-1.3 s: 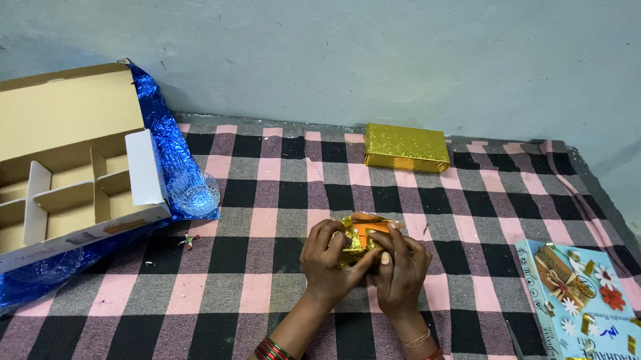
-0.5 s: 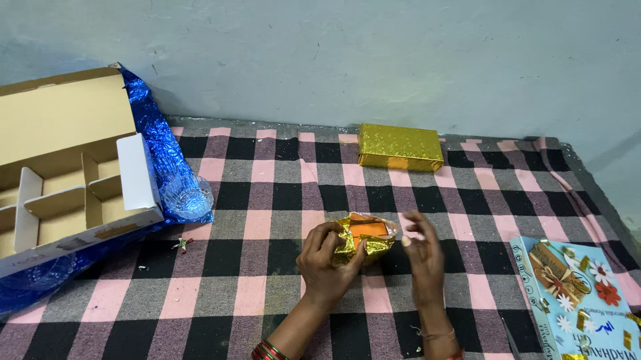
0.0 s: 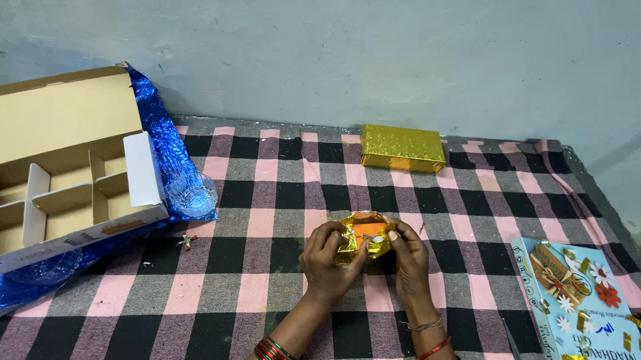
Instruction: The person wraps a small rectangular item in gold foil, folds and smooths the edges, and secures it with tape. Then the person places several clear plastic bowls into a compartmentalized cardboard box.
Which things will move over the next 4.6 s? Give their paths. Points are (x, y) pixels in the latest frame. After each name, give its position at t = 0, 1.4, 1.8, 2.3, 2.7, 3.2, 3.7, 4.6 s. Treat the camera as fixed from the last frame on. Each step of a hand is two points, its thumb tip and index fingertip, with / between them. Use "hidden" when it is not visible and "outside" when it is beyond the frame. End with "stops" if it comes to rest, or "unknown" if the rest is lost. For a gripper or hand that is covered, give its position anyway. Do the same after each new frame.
left hand: (364, 243)/(345, 240) (369, 244)/(348, 236) (376, 248)/(349, 244) (371, 246)/(349, 235) (368, 244)/(348, 230) (371, 245)/(347, 230) (383, 254)/(348, 228) (379, 247)/(347, 221)
right hand: (391, 234)/(388, 221) (388, 244)/(391, 215) (381, 237)/(385, 217) (381, 238)/(386, 219) (411, 237)/(395, 213) (387, 236)/(390, 215) (386, 235)/(386, 225) (382, 238)/(389, 239)

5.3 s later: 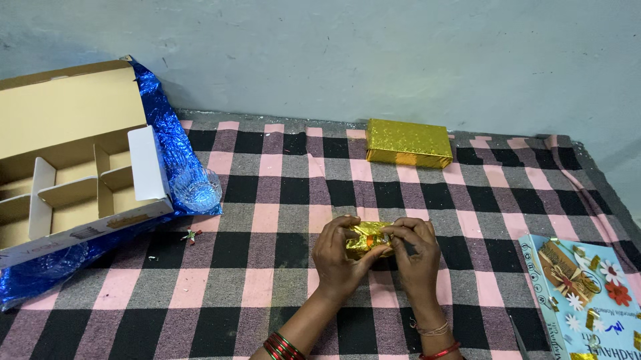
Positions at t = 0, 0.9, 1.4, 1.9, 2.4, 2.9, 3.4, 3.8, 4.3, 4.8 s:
left hand: (388, 249)/(355, 224) (385, 250)/(363, 235) (383, 246)/(362, 238) (383, 247)/(365, 238) (387, 253)/(365, 241) (384, 255)/(362, 243) (357, 240)/(349, 206) (365, 249)/(365, 239) (360, 245)/(355, 204) (367, 244)/(361, 205)
right hand: (388, 237)/(383, 229) (391, 239)/(388, 229) (395, 252)/(383, 234) (390, 250)/(385, 237) (385, 243)/(391, 241) (383, 239)/(393, 216) stops

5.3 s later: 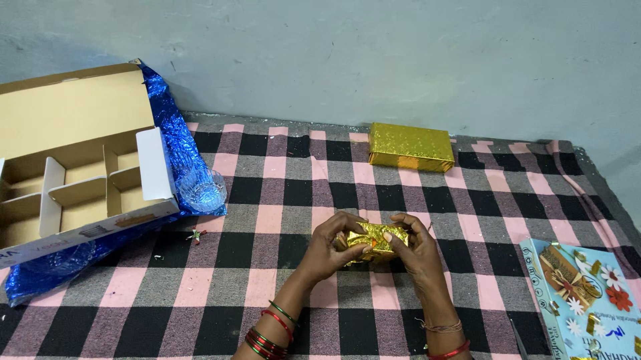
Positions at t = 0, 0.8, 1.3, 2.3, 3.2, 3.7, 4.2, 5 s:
left hand: (371, 249)/(359, 236) (371, 248)/(361, 236) (381, 253)/(360, 238) (380, 256)/(384, 239) (379, 254)/(385, 237) (379, 254)/(389, 235) (378, 253)/(382, 235) (378, 246)/(380, 234)

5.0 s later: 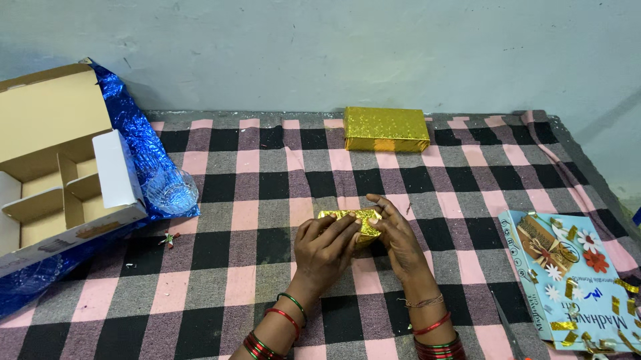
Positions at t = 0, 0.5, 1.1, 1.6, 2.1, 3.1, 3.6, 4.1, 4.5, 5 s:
strip of gold tape: (563, 325) (563, 325) (563, 325) (563, 325) (563, 325) (568, 322) (548, 308) (381, 222) (371, 218) (367, 217)
right hand: (372, 222)/(368, 198) (377, 222)/(372, 200) (458, 217)/(450, 201) (597, 293)/(593, 279) (590, 320)/(587, 310) (566, 328)/(573, 321) (554, 311)/(560, 305) (380, 232)/(384, 216) (375, 229)/(378, 211) (372, 229)/(373, 211)

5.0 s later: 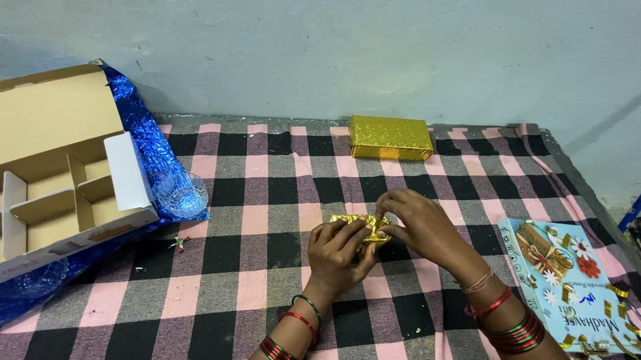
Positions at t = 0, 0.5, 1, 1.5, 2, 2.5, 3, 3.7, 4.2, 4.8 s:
right hand: (380, 233)/(381, 216) (382, 233)/(380, 216) (391, 233)/(393, 222) (381, 234)/(381, 213) (380, 233)/(378, 210) (378, 232)/(371, 202) (378, 221)/(368, 208) (373, 220)/(370, 208) (375, 219)/(370, 205) (388, 239)/(391, 201)

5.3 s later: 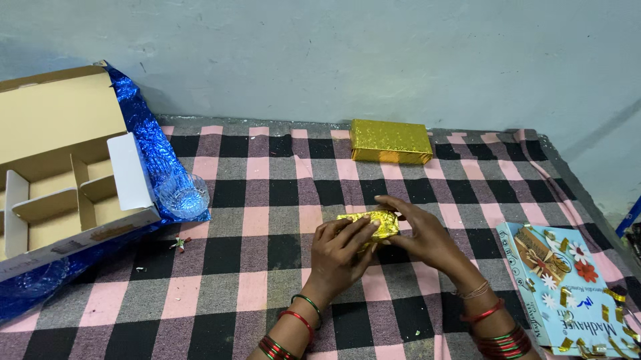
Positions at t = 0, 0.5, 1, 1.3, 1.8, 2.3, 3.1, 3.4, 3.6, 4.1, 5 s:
left hand: (374, 247)/(375, 225) (374, 248)/(376, 228) (376, 250)/(380, 227) (366, 246)/(362, 216) (363, 243)/(348, 212) (346, 238)/(348, 229) (354, 242)/(353, 228) (354, 240)/(355, 228) (353, 243)/(354, 230) (360, 240)/(356, 231) (361, 241)/(357, 231)
right hand: (383, 242)/(378, 196) (385, 234)/(377, 217) (383, 237)/(377, 218) (375, 244)/(375, 218) (359, 241)/(361, 225) (363, 239)/(365, 227) (360, 239)/(365, 222) (359, 239)/(364, 221) (366, 233)/(370, 215) (368, 230)/(369, 222) (369, 228)/(370, 224)

